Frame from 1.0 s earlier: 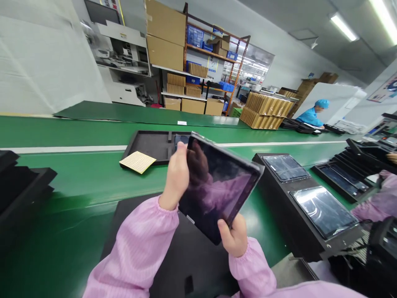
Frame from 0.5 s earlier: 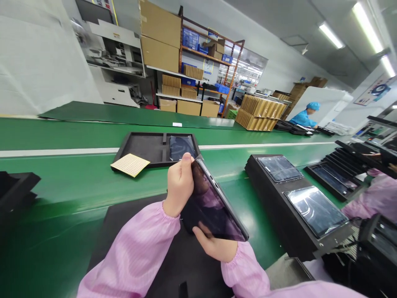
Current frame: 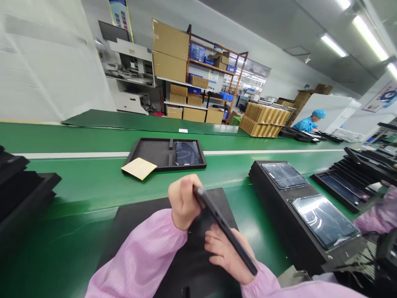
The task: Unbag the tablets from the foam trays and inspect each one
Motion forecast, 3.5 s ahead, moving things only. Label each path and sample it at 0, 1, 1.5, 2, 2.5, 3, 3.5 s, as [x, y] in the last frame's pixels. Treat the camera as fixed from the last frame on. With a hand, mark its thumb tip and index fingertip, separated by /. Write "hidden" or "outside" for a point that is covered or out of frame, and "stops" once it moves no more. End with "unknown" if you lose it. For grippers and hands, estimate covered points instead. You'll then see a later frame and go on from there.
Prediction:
grey tablet: [225, 230] [188, 208] [192, 206] [190, 207] [197, 216] [210, 217] [207, 238]
clear plastic film: [207, 209] [188, 210] [113, 239] [162, 214] [195, 218] hidden hidden
left hand: [191, 179]/[203, 198] [185, 240]/[188, 225] [181, 240]/[182, 230] [183, 238]/[184, 230] [186, 243]/[189, 231] [192, 227]/[201, 225] [202, 233]/[198, 228]
right hand: [225, 229]/[205, 239] [206, 214]/[205, 222] outside [185, 246]/[187, 263] [217, 224]/[213, 220] [210, 253]/[201, 238] [229, 215]/[228, 214]

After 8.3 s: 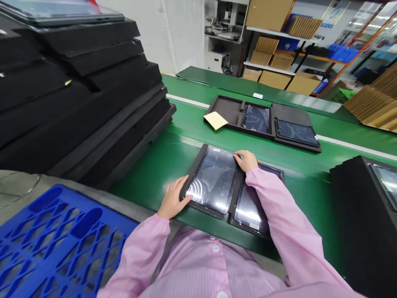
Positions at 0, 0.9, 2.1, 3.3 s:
clear film with white label: [213, 180] [217, 194] [203, 171] [225, 176]
clear film with white label: [256, 201] [256, 201] [256, 201] [264, 189]
left hand: [189, 192]/[189, 176] [186, 195]/[186, 178] [198, 174]/[194, 162] [249, 206]/[243, 211]
right hand: [231, 154]/[232, 155] [253, 207]/[263, 218] [241, 144]/[237, 140] [295, 221]/[288, 215]

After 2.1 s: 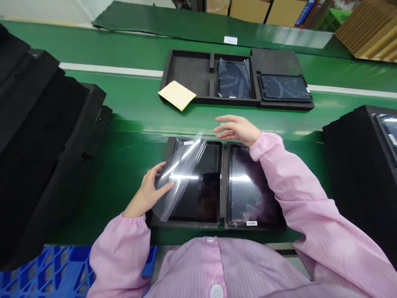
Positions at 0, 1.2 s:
clear film with white label: [180, 175] [205, 183]
clear film with white label: [251, 187] [258, 180]
left hand: [173, 181]/[165, 165] [243, 210]/[237, 213]
right hand: [219, 126]/[214, 121] [294, 202]/[286, 197]

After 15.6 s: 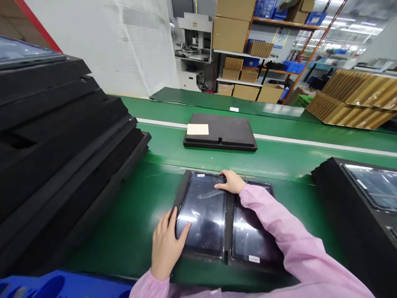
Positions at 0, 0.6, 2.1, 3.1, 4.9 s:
black-screen tablet: [202, 213] [206, 206] [194, 196] [205, 219] [214, 225]
clear film with white label: [202, 213] [206, 206] [172, 228] [197, 212] [210, 224]
left hand: [185, 225]/[176, 209] [184, 227]/[179, 225] [175, 218]/[174, 215] [193, 219]/[197, 216] [227, 171]/[235, 162]
right hand: [213, 188]/[216, 178] [221, 177]/[223, 173] [198, 209]/[197, 207] [219, 204]/[220, 179] [222, 195]/[225, 163]

